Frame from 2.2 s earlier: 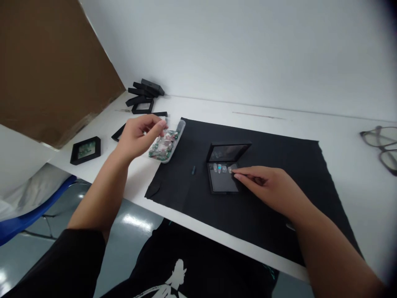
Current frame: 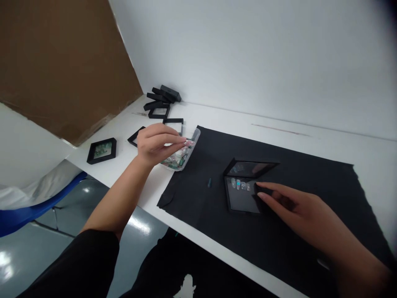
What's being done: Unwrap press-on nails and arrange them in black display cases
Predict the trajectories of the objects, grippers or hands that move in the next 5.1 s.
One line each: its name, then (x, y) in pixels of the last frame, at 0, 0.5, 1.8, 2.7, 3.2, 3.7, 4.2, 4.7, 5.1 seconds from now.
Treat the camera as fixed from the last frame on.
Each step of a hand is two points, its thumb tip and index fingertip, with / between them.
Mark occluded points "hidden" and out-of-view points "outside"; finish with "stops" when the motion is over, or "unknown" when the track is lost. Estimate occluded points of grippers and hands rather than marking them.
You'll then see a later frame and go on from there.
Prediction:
left hand: (190, 143)/(183, 141) (181, 140)/(184, 140) (175, 139)/(176, 139) (177, 134)/(188, 123) (166, 146)/(181, 145) (166, 156)/(174, 157) (171, 154)/(175, 158) (165, 154)/(171, 155) (164, 157)/(171, 160)

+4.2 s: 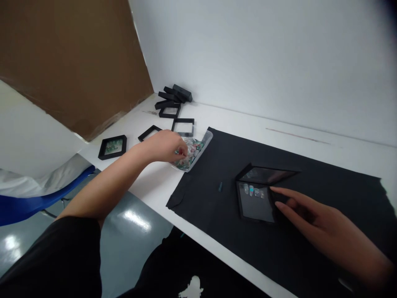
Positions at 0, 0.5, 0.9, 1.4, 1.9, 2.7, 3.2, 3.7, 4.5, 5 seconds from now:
left hand: (182, 155)/(185, 159) (176, 154)/(182, 155) (175, 157)/(181, 160) (174, 149)/(175, 149) (177, 156)/(183, 158) (179, 146)/(184, 146) (188, 154)/(190, 153) (189, 151)/(179, 155) (181, 150)/(180, 154) (175, 148)/(184, 140)

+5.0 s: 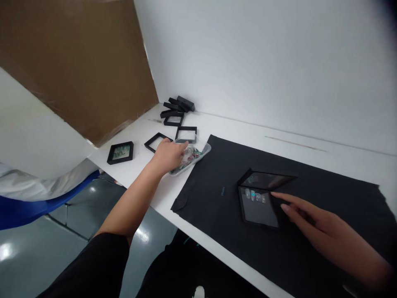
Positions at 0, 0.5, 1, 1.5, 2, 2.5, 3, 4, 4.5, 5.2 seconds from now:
pale green press-on nail: hidden hidden hidden hidden (320, 248) (312, 244) (312, 246) (310, 258) (314, 261) (310, 247)
left hand: (180, 154)/(188, 147) (179, 156)/(189, 152) (191, 150)/(196, 147) unknown
right hand: (281, 205)/(271, 194) (277, 207)/(272, 196) (278, 207)/(271, 197) (283, 205)/(276, 192) (297, 216)/(286, 202) (305, 247)/(298, 229) (311, 247)/(306, 240) (318, 253)/(303, 256) (324, 257)/(306, 258) (311, 239)/(299, 240)

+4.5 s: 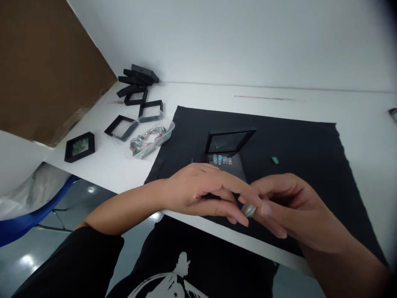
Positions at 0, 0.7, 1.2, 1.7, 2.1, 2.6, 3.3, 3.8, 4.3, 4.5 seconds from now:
pale green press-on nail: (249, 210) (245, 198) (243, 176) (236, 182) (172, 141) hidden hidden hidden hidden hidden
translucent grey press-on nail: hidden hidden (212, 209) (212, 209) (212, 209) hidden hidden hidden hidden (231, 163)
left hand: (245, 224)/(244, 222) (241, 204)/(232, 198) (238, 179)/(236, 161) (240, 196)/(232, 186) (177, 144)/(173, 149) unknown
right hand: (255, 204)/(242, 209) (249, 190)/(239, 193) (250, 170)/(244, 171) (237, 177)/(235, 177) (217, 226)/(211, 206) (217, 211)/(213, 207) (230, 206)/(230, 211) (248, 202)/(245, 211) (236, 160)/(240, 168) (233, 163)/(238, 170)

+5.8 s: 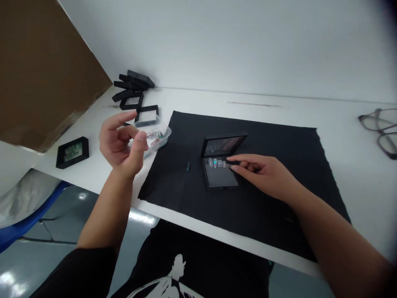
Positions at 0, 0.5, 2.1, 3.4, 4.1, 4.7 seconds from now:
shiny silver press-on nail: hidden hidden hidden hidden (159, 141) (238, 194)
left hand: (144, 132)/(132, 115) (171, 156)/(182, 155) (144, 146)/(156, 129) (149, 127)/(150, 129) (149, 143)/(150, 141) (229, 203)/(218, 218)
right hand: (231, 167)/(226, 160) (226, 167)/(234, 170) (242, 168)/(238, 169) unknown

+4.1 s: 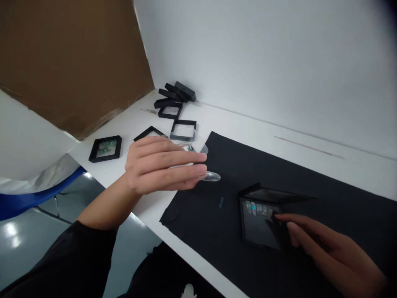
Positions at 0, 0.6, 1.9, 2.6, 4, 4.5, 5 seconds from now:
shiny silver press-on nail: (211, 176) outside (307, 274) (301, 272) (259, 238) (258, 235) (255, 235)
left hand: (202, 179)/(194, 169) outside (310, 290)/(303, 288) (307, 286)/(290, 276) (258, 239)/(252, 235) (261, 245)/(239, 232) (253, 237)/(234, 228)

